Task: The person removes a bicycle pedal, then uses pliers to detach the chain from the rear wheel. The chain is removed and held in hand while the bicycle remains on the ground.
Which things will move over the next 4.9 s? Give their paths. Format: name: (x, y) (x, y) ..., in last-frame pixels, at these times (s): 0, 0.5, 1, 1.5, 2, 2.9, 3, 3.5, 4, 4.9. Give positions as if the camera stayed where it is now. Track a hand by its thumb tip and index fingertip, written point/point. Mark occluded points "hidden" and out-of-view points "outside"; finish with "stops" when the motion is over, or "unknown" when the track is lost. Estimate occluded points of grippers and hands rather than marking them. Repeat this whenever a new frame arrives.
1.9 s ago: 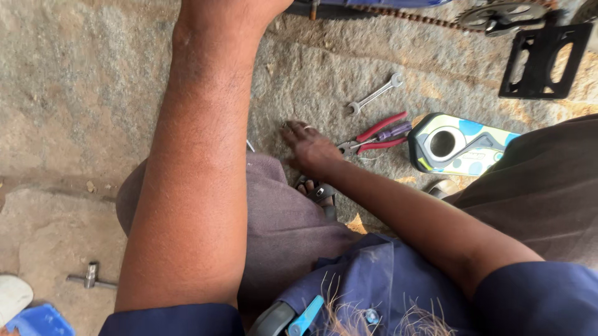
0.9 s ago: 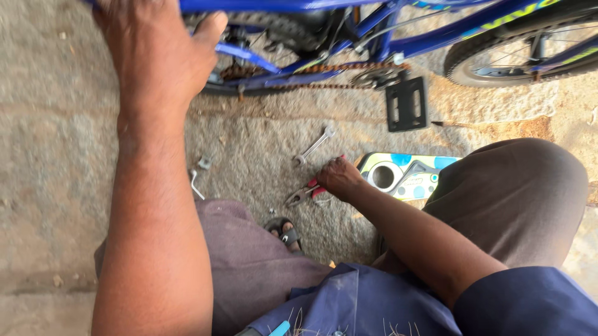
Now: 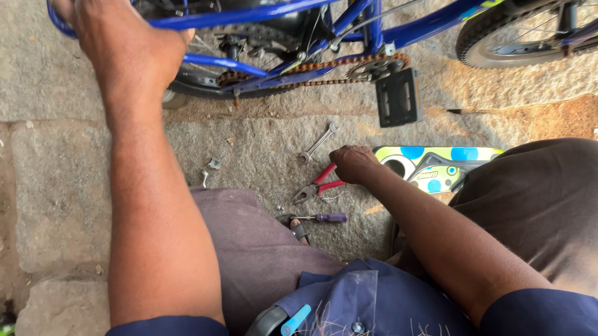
red-handled pliers: (320, 186) (315, 187) (343, 163) (409, 94) (348, 104) (332, 129) (336, 121) (339, 123) (340, 129) (325, 132)
blue children's bicycle: (372, 28) (368, 11) outside outside outside (372, 5) (372, 7) (385, 2) (385, 2) (376, 3)
black bicycle pedal: (397, 98) (397, 98) (397, 98) (398, 69) (338, 93) (357, 92) stops
left hand: (186, 23)/outside outside outside outside (196, 8)/outside (200, 9)/outside (204, 11)/outside outside (295, 48)/(277, 17) (250, 37)/(233, 12)
right hand: (342, 170)/(337, 166) (327, 180)/(314, 168) (342, 145)/(344, 152) (384, 106)/(407, 93) (343, 130)/(351, 113) (306, 144)/(318, 129) (308, 145)/(320, 127) (306, 138)/(316, 129) (306, 146)/(311, 137) (310, 137)/(301, 142)

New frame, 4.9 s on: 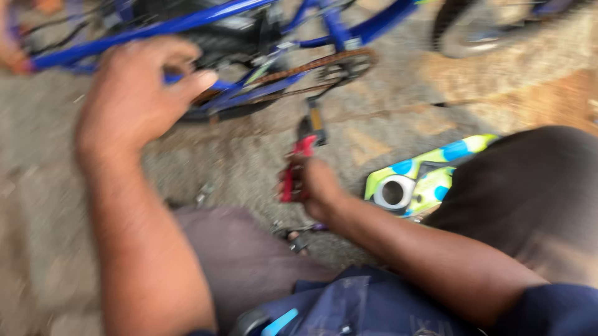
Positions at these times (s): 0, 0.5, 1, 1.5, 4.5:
red-handled pliers: (301, 154) (307, 147) (338, 130) (344, 128) (321, 124)
blue children's bicycle: (332, 23) (330, 34) (333, 38) (335, 36) hidden
left hand: (210, 78)/(191, 55) (187, 79)/(173, 62) (193, 83)/(179, 61) (194, 87)/(181, 65) unknown
right hand: (291, 156)/(285, 161) (309, 144)/(305, 144) (333, 125)/(328, 127) (330, 139)/(334, 139) (308, 133)/(333, 111)

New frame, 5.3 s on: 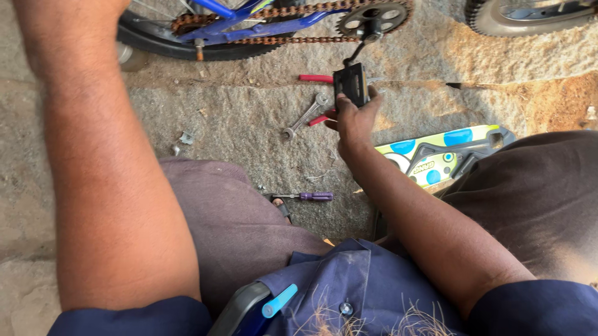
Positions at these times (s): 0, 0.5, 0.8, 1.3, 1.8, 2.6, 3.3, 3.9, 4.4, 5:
red-handled pliers: (329, 93) (329, 93) (329, 93) (310, 92) (315, 103) (350, 81) hidden (422, 116) (429, 106) (474, 95)
black bicycle pedal: (350, 87) (377, 84) (374, 84) (374, 84) (374, 84) (338, 69) (327, 80) (391, 86) stops
right hand: (342, 96)/(369, 85) (364, 93)/(387, 97) (337, 100)/(356, 99) (336, 98)/(338, 105) (368, 77)/(366, 79) (365, 83)/(379, 89) (359, 106)/(357, 102) (326, 106)/(325, 114) (323, 111)/(331, 110) (326, 104)/(319, 98)

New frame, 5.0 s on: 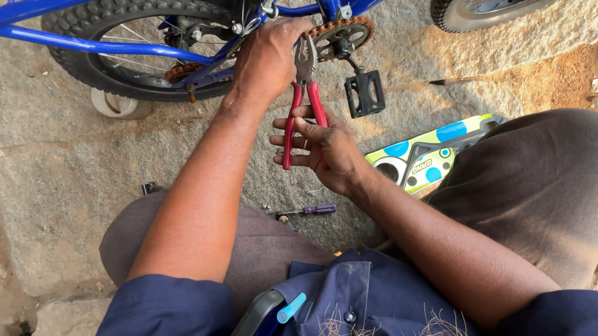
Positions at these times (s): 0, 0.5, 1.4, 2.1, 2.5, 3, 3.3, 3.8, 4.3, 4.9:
red-handled pliers: (305, 96) (304, 96) (310, 117) (319, 104) (319, 109) (318, 111) (316, 106) (322, 92) (380, 31) (383, 63)
left hand: (288, 53)/(306, 25) (285, 48)/(302, 25) (306, 47)/(302, 28) (303, 31)/(302, 28) (305, 35)/(307, 26) (299, 37)/(315, 24) (304, 27)/(313, 19) (291, 29)/(300, 18) (297, 9)/(303, 20) (307, 6)/(312, 5)
right hand: (301, 119)/(296, 115) (302, 112)/(296, 117) (309, 117)/(298, 131) (303, 118)/(303, 121) (306, 118)/(305, 126) (305, 123)/(306, 129) (302, 123)/(303, 128) (315, 118)/(331, 91) (395, 51)/(392, 41) (395, 49)/(394, 41)

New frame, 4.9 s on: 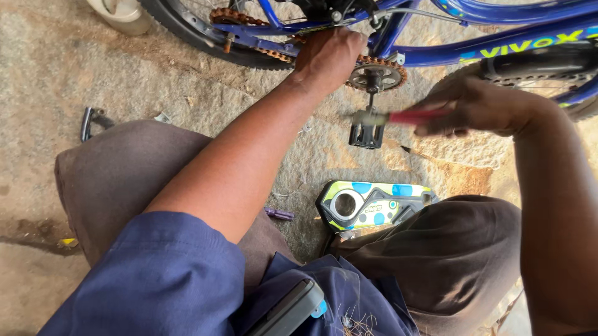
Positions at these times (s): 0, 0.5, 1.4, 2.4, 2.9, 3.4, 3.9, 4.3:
red-handled pliers: (402, 118) (419, 94) (418, 109) (412, 76) (406, 144) (406, 135) (401, 72) (393, 114)
left hand: (356, 41)/(360, 42) (353, 43)/(350, 55) (361, 41)/(356, 57) (351, 36)/(347, 55) (366, 35)/(357, 38) (359, 25)/(358, 34) (363, 31)/(362, 40) (358, 25)/(354, 34)
right hand: (420, 113)/(415, 106) (423, 112)/(419, 113) (427, 116)/(420, 111) (420, 119)/(398, 83) (423, 139)/(402, 107) (425, 127)/(411, 105) (422, 114)/(410, 88) (413, 126)/(405, 104)

